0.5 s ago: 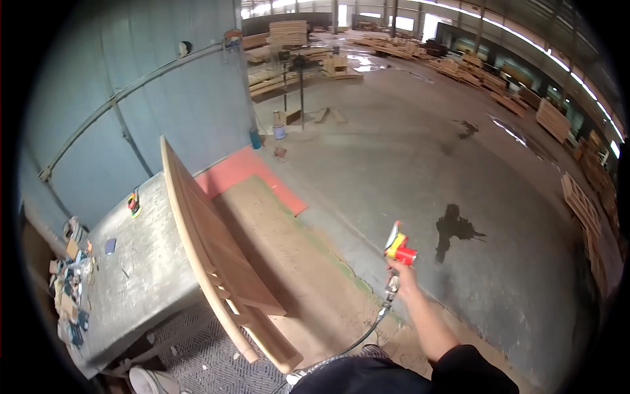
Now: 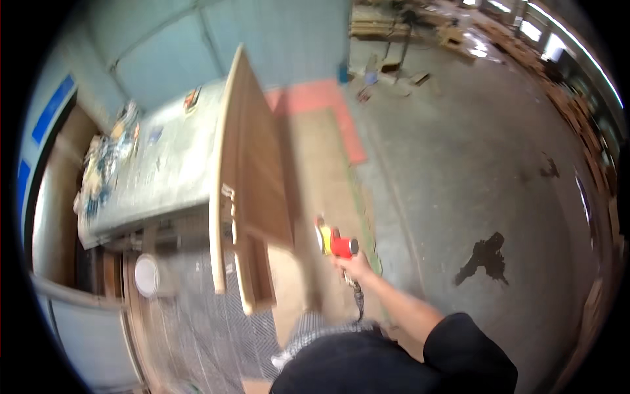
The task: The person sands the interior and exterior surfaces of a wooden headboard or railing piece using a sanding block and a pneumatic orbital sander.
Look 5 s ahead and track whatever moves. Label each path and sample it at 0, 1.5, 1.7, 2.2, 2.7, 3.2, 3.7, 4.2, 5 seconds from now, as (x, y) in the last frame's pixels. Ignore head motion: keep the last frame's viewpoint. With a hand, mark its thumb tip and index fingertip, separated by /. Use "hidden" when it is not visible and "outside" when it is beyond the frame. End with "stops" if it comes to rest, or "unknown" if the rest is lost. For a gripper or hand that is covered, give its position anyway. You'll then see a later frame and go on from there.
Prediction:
red and yellow pneumatic sander: (336, 244) (252, 254) (252, 258) (257, 274) (263, 301) (259, 335) (265, 320) (273, 313) (250, 256)
black air hose: (360, 310) (310, 368) (311, 354) (256, 392) (373, 367) outside outside (377, 390) (295, 301)
left hand: (282, 339)/(280, 342) (312, 356)/(305, 357) (311, 348)/(302, 344) outside (370, 376)/(374, 376) outside outside outside (209, 272)/(202, 267)
right hand: (332, 258)/(335, 257) (261, 257)/(262, 256) (262, 258)/(261, 256) (266, 273)/(268, 271) (272, 304)/(275, 299) (270, 334)/(268, 328) (275, 316)/(273, 312) (286, 304)/(280, 302) (261, 259)/(260, 255)

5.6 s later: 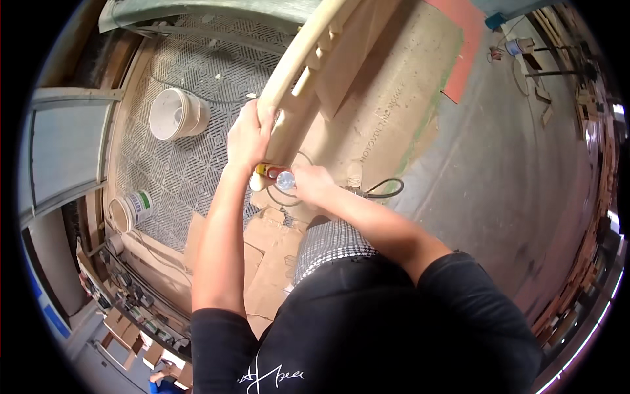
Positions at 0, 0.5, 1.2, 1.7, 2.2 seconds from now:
red and yellow pneumatic sander: (279, 176) (328, 104) (325, 83) (318, 90) (328, 76)
right hand: (297, 185)/(297, 178) (343, 121)/(343, 113) (343, 98)/(342, 96) (341, 104)/(340, 103) (332, 86)/(331, 82)

